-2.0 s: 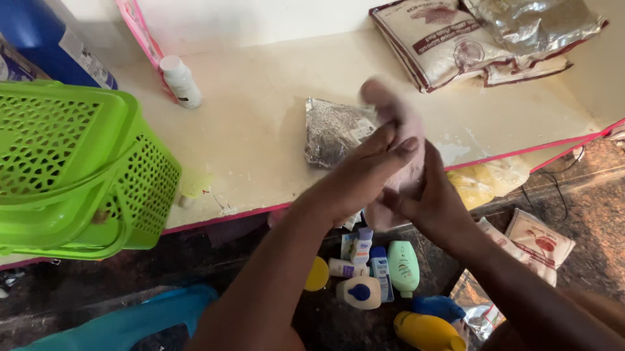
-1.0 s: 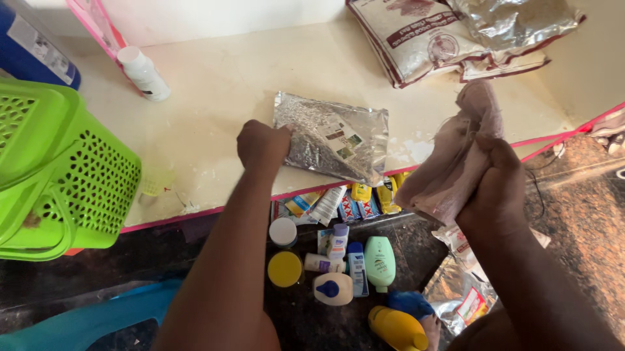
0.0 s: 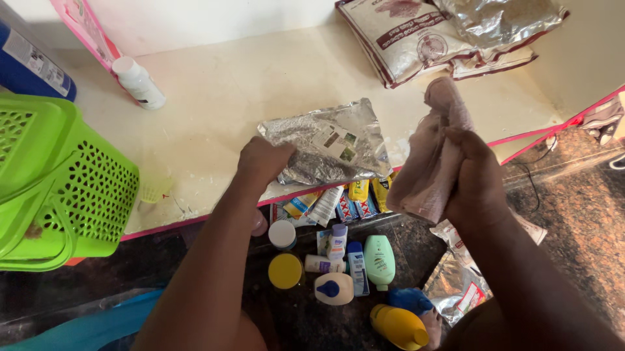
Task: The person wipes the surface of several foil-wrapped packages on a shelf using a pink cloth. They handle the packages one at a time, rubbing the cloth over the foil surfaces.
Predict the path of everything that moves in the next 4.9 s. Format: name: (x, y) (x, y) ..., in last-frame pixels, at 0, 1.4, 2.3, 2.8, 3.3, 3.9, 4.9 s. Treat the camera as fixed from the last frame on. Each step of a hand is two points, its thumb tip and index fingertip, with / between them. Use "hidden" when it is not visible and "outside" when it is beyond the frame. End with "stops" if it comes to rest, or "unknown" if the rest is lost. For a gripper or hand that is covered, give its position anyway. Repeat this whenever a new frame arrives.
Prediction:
pink cloth: (432, 156) (457, 155) (458, 158) (449, 157) (443, 186) (387, 185) (435, 140)
silver foil seed packet with white label: (328, 144) (347, 115) (326, 135) (331, 136) (339, 138) (335, 142) (339, 148)
left hand: (296, 148)/(271, 158) (329, 87)/(323, 83) (390, 152)/(370, 104) (383, 162)/(365, 116) (372, 196)/(367, 166) (287, 154)/(266, 150) (289, 171)/(276, 157)
right hand: (454, 131)/(437, 125) (483, 133)/(468, 124) (480, 135)/(467, 131) (472, 135)/(461, 129) (425, 148)/(435, 158) (388, 151)/(392, 155) (448, 102)/(450, 110)

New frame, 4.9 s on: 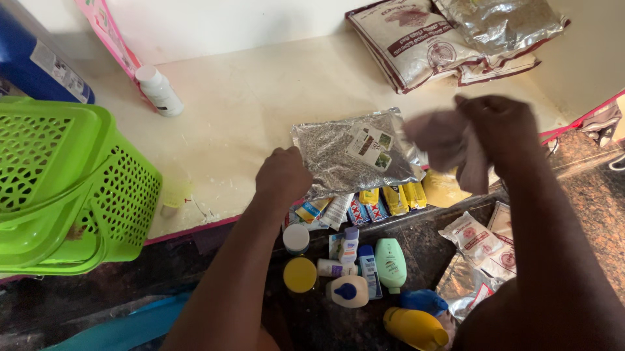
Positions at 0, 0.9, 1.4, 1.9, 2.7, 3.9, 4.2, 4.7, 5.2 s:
pink cloth: (451, 144) (334, 151) (336, 146) (345, 144) (351, 124) (327, 164) (388, 155) (326, 177) (398, 162)
silver foil seed packet with white label: (355, 154) (367, 151) (368, 148) (352, 149) (346, 147) (358, 146) (351, 151) (359, 153) (353, 152)
left hand: (307, 177)/(294, 163) (301, 190)/(304, 189) (302, 193)/(305, 190) (301, 196)/(307, 187) (304, 201)/(305, 194) (311, 218)/(304, 163) (311, 215)/(306, 159) (292, 189)/(296, 153) (302, 184)/(303, 172)
right hand: (464, 108)/(465, 116) (340, 187)/(331, 157) (342, 175)/(337, 150) (344, 164)/(338, 142) (337, 130)/(345, 113) (309, 226)/(319, 181) (372, 188)/(387, 150) (333, 216)/(317, 190) (409, 187)/(399, 172)

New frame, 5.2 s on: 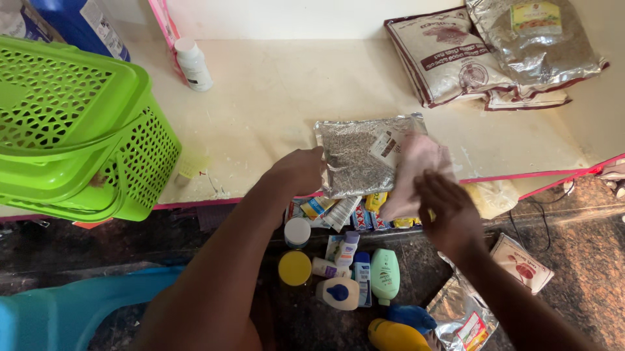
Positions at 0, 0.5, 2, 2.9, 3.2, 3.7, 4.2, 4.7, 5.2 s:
pink cloth: (418, 171) (348, 171) (355, 144) (390, 134) (381, 134) (400, 129) (341, 132) (395, 130) (338, 141)
silver foil seed packet with white label: (373, 154) (385, 153) (393, 149) (366, 153) (361, 154) (369, 152) (390, 149) (361, 154) (387, 145)
left hand: (318, 178)/(321, 166) (319, 179)/(317, 159) (326, 188)/(312, 158) (326, 190)/(321, 167) (328, 190)/(323, 165) (326, 189)/(322, 167) (329, 189)/(316, 141) (321, 178)/(317, 162) (323, 173)/(317, 157)
right hand: (424, 197)/(416, 181) (366, 197)/(348, 181) (346, 167)/(345, 139) (374, 145)/(380, 120) (363, 147)/(369, 123) (390, 130)/(397, 111) (333, 156)/(335, 129) (374, 135)/(387, 115) (336, 171)/(336, 143)

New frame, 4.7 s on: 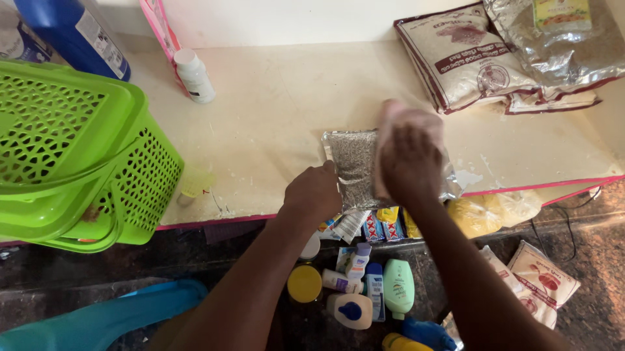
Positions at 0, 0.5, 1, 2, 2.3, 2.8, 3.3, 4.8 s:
pink cloth: (408, 141) (348, 155) (410, 141) (419, 166) (362, 163) (349, 135) (388, 159) (400, 169)
silver foil seed packet with white label: (373, 168) (400, 159) (375, 169) (380, 170) (404, 165) (401, 166) (379, 163) (377, 168)
left hand: (331, 195)/(326, 176) (333, 189)/(326, 172) (332, 194)/(328, 180) (332, 182)/(319, 163) (339, 180)/(308, 164) (324, 197)/(327, 185) (335, 186)/(314, 145) (324, 194)/(325, 154)
right hand: (386, 147)/(399, 125) (346, 186)/(346, 157) (398, 156)/(403, 131) (392, 192)/(410, 155) (336, 207)/(344, 168) (330, 159)/(325, 137) (371, 187)/(368, 162) (378, 208)/(370, 177)

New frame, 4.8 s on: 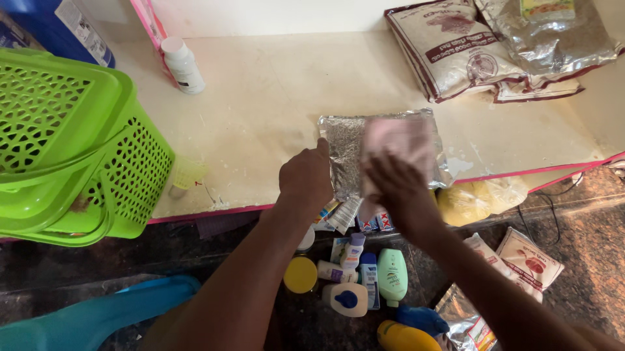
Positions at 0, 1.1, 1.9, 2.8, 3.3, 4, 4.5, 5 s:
pink cloth: (394, 156) (402, 168) (386, 146) (361, 148) (384, 176) (415, 157) (416, 157) (359, 178)
silver foil seed packet with white label: (371, 156) (373, 153) (383, 153) (403, 152) (386, 147) (377, 152) (373, 154) (392, 150)
left hand: (318, 183)/(318, 142) (318, 184)/(318, 149) (328, 184)/(318, 139) (324, 186)/(320, 135) (322, 186)/(324, 146) (329, 194)/(327, 152) (325, 188)/(326, 158) (320, 183)/(322, 156)
right hand: (372, 196)/(365, 165) (380, 209)/(376, 182) (355, 149)/(372, 116) (338, 168)/(345, 136) (379, 203)/(370, 171) (391, 175)/(401, 142) (398, 173)/(404, 143) (351, 229)/(340, 189)

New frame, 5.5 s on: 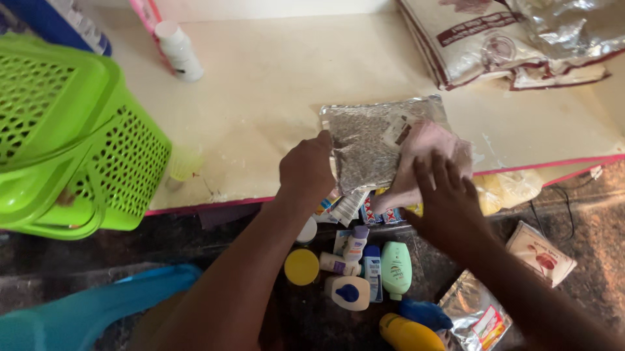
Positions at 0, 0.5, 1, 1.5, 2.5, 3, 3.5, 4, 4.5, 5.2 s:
pink cloth: (426, 158) (388, 142) (358, 141) (350, 120) (399, 141) (349, 124) (356, 123) (408, 120) (424, 134) (366, 147)
silver foil seed packet with white label: (383, 142) (381, 143) (398, 143) (405, 141) (371, 142) (401, 143) (402, 140) (373, 145) (378, 143) (404, 139)
left hand: (323, 177)/(324, 152) (319, 165)/(322, 148) (326, 164)/(324, 145) (326, 164)/(323, 149) (325, 161)/(325, 148) (330, 159)/(324, 130) (329, 174)/(319, 120) (328, 173)/(319, 120) (333, 178)/(320, 119) (328, 161)/(319, 117)
right hand: (402, 214)/(415, 156) (375, 170)/(372, 134) (343, 166)/(342, 135) (335, 136)/(334, 110) (375, 153)/(384, 131) (334, 140)/(335, 114) (333, 125)/(341, 111) (399, 101)/(412, 101) (415, 126)/(435, 107) (337, 153)/(343, 122)

